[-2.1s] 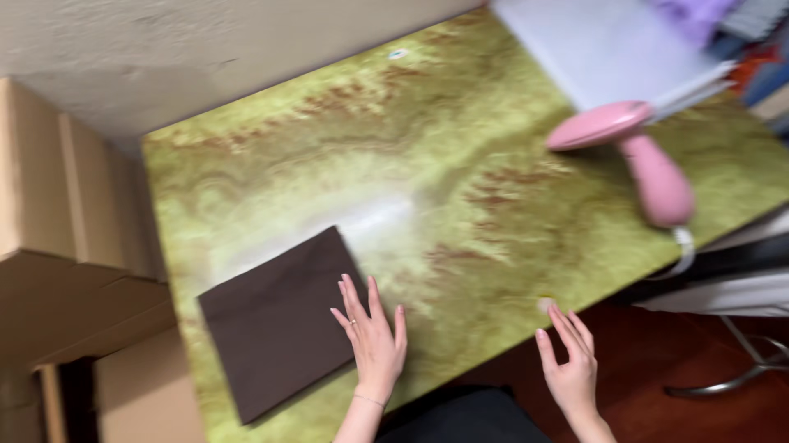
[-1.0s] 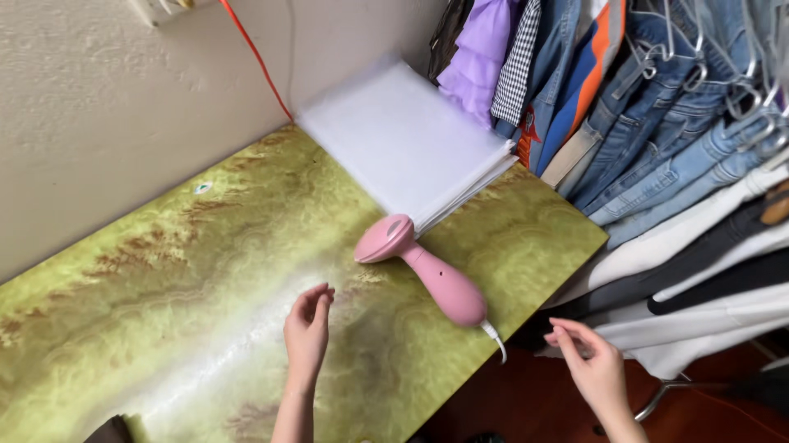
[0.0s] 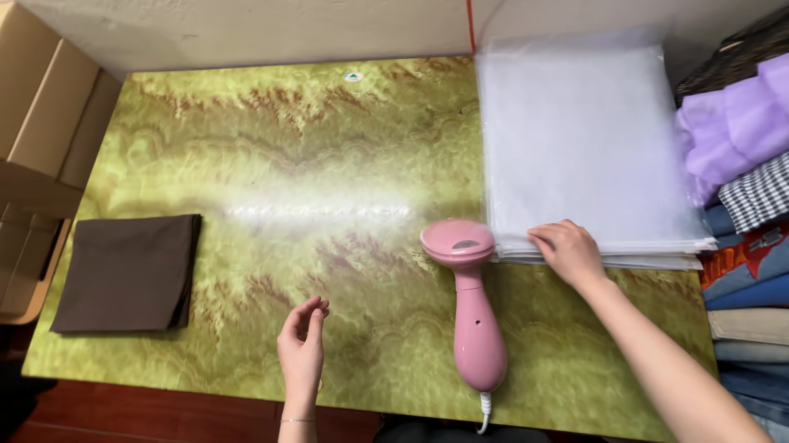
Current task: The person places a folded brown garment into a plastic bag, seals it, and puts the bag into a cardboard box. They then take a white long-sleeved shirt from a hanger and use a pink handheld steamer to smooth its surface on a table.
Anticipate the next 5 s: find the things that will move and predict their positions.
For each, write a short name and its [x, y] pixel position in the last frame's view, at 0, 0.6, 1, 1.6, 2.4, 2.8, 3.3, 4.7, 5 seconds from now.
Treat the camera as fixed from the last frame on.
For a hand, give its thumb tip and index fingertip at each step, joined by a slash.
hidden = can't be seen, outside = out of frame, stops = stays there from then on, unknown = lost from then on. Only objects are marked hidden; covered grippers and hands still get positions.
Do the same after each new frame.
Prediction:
clear plastic zip bag: [582, 148] [573, 159] [410, 158] [292, 257] [307, 217] [288, 214] [290, 211] [300, 187] [272, 192]
left hand: [317, 312]/[320, 299] [297, 289]/[304, 277] [200, 287]/[212, 275] [187, 307]/[223, 302] [214, 295]/[213, 279] [343, 332]/[351, 314] [360, 316]/[359, 309] [186, 288]/[187, 271] [123, 307]/[133, 311]
right hand: [530, 241]/[529, 235] [586, 177]/[587, 176] [331, 204]/[323, 204] [240, 324]/[239, 323] [362, 322]/[375, 297] [373, 317]/[369, 302] [374, 313]/[374, 309] [415, 280]/[417, 277] [275, 247]/[281, 224]

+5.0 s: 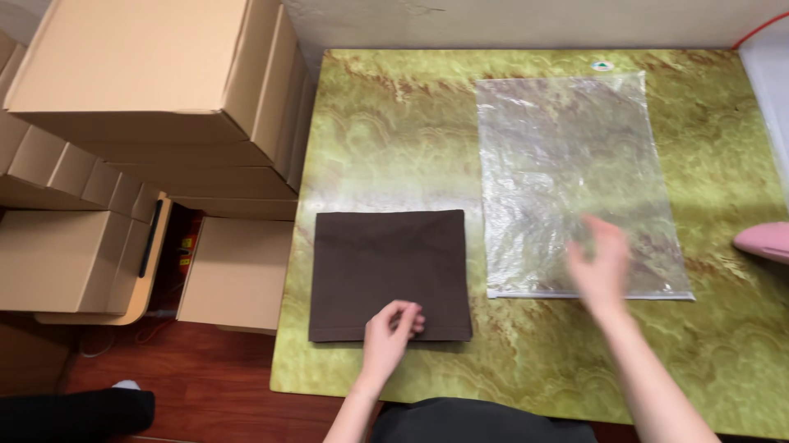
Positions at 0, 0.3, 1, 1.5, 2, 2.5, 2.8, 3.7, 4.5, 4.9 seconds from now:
folded brown garment: [390, 273] [390, 274] [408, 303] [529, 322] [619, 389] [619, 386] [609, 381] [587, 367] [594, 324] [604, 306]
clear plastic zip bag: [576, 185] [576, 185] [576, 185] [576, 185] [576, 185] [578, 182] [570, 185] [583, 183] [635, 205] [606, 197]
left hand: [415, 307]/[420, 313] [357, 336]/[373, 348] [356, 311]/[341, 309] [483, 285]/[455, 269] [588, 327]/[570, 317] [539, 284]/[528, 283] [550, 274]/[545, 280] [557, 295]/[552, 293] [607, 297]/[608, 297] [494, 299]/[496, 287]
right hand: [574, 244]/[583, 219] [403, 233]/[406, 201] [437, 299]/[430, 275] [566, 353]/[562, 326] [670, 425]/[655, 406] [671, 421]/[653, 402] [652, 426]/[642, 406] [638, 402]/[626, 379] [636, 340]/[623, 316] [643, 319]/[636, 294]

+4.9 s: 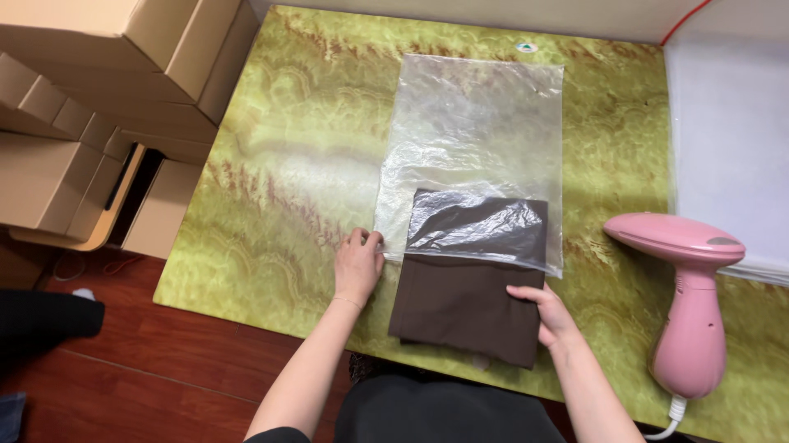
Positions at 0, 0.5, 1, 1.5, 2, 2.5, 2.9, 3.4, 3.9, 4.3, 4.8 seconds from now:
folded brown garment: [472, 273] [469, 218] [465, 211] [452, 167] [444, 174] [455, 177] [447, 142] [419, 139] [440, 135] [427, 130] [427, 130]
clear plastic zip bag: [476, 164] [449, 152] [444, 149] [434, 141] [439, 148] [448, 160] [427, 157] [416, 185] [426, 192] [415, 189] [406, 178]
left hand: [376, 254]/[379, 243] [385, 268]/[384, 261] [386, 264]/[383, 258] [389, 248]/[383, 247] [378, 234]/[364, 237] [403, 257]/[400, 252] [385, 254]/[381, 250] [335, 264]/[337, 257] [341, 272]/[344, 268] [329, 264]/[331, 261] [313, 270]/[315, 276]
right hand: [508, 290]/[512, 269] [505, 225]/[499, 220] [497, 246]/[488, 245] [483, 183]/[496, 195] [451, 234]/[459, 194] [403, 228]/[389, 201] [377, 158]/[381, 129] [349, 215]/[358, 172] [372, 177]/[372, 143] [422, 214]/[450, 196] [361, 304]/[363, 299]

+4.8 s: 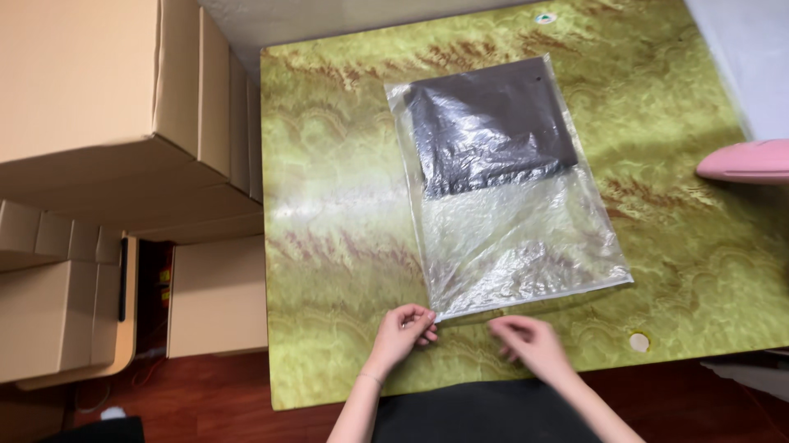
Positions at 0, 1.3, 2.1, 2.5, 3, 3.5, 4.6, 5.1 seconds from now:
folded brown garment: [489, 127] [489, 127] [489, 127] [489, 127] [489, 127] [487, 142] [514, 302] [515, 292]
clear plastic zip bag: [499, 188] [502, 191] [502, 183] [503, 183] [500, 200] [503, 203] [516, 305] [520, 297]
left hand: [434, 315]/[434, 320] [445, 319]/[448, 337] [436, 295]/[431, 316] [429, 304]/[430, 327] [436, 303]/[426, 283] [437, 261]/[445, 245] [446, 309]/[405, 279] [505, 314]/[505, 273]
right hand: [497, 332]/[489, 325] [448, 314]/[450, 331] [529, 289]/[544, 306] [624, 277]/[640, 293] [605, 219]/[610, 189] [592, 217]/[570, 199] [603, 297]/[625, 272] [522, 292]/[532, 256]

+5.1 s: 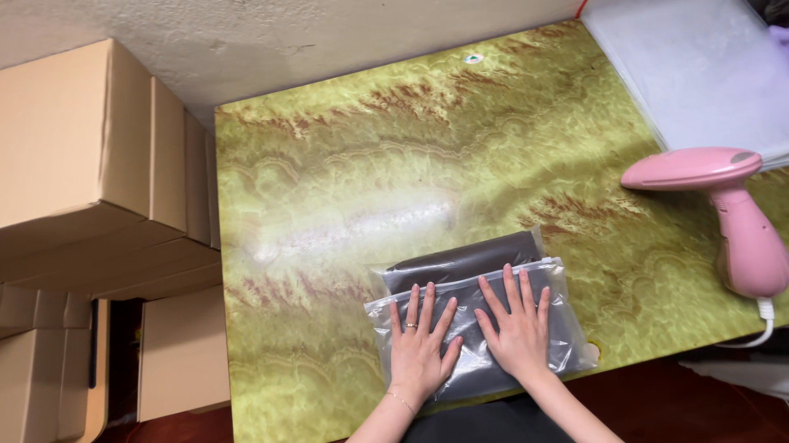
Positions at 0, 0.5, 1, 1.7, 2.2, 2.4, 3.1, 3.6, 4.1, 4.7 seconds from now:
folded brown garment: [471, 315] [471, 315] [471, 315] [461, 263] [442, 281] [444, 281] [342, 289] [329, 301] stops
clear plastic zip bag: [473, 319] [477, 313] [477, 319] [459, 267] [437, 286] [437, 286] [338, 293] stops
left hand: [462, 338]/[456, 297] [463, 335]/[457, 294] [419, 316]/[389, 278] [351, 265]/[352, 257] [345, 340]/[351, 336] [346, 325]/[344, 319] [262, 350]/[254, 340] [305, 425]/[301, 411] outside outside
right hand: [477, 314]/[481, 278] [473, 311]/[476, 276] [514, 287]/[530, 254] [550, 227]/[553, 210] [542, 289]/[536, 278] [532, 297]/[535, 284] [436, 300]/[438, 277] [465, 340]/[457, 335] [468, 358]/[458, 360] [281, 412]/[282, 424]

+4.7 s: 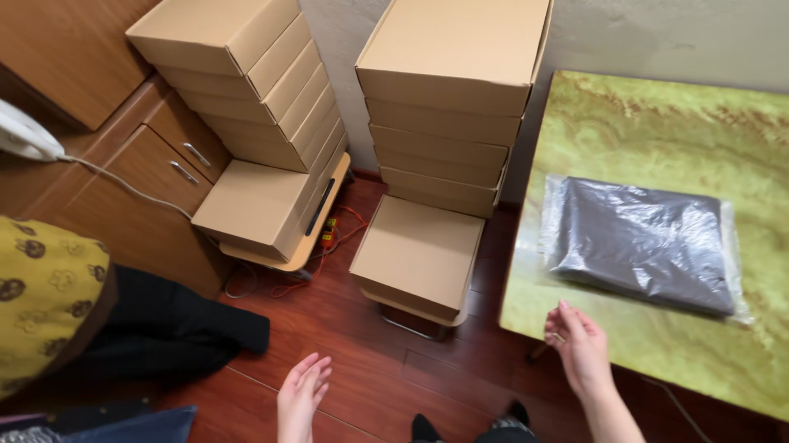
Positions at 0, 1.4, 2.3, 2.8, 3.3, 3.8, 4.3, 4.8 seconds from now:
brown cardboard box: [459, 37] [461, 41] [497, 194] [459, 265] [696, 290] outside outside outside
left hand: [316, 366]/[317, 355] [371, 74]/[363, 83] [363, 225]/[348, 226] [330, 314]/[334, 307] [501, 303]/[503, 299] [698, 331]/[684, 325] outside/[710, 282] outside/[748, 270]
right hand: [562, 305]/[553, 316] [532, 100]/[548, 106] [625, 307]/[624, 296] [624, 339]/[622, 322] outside outside outside outside

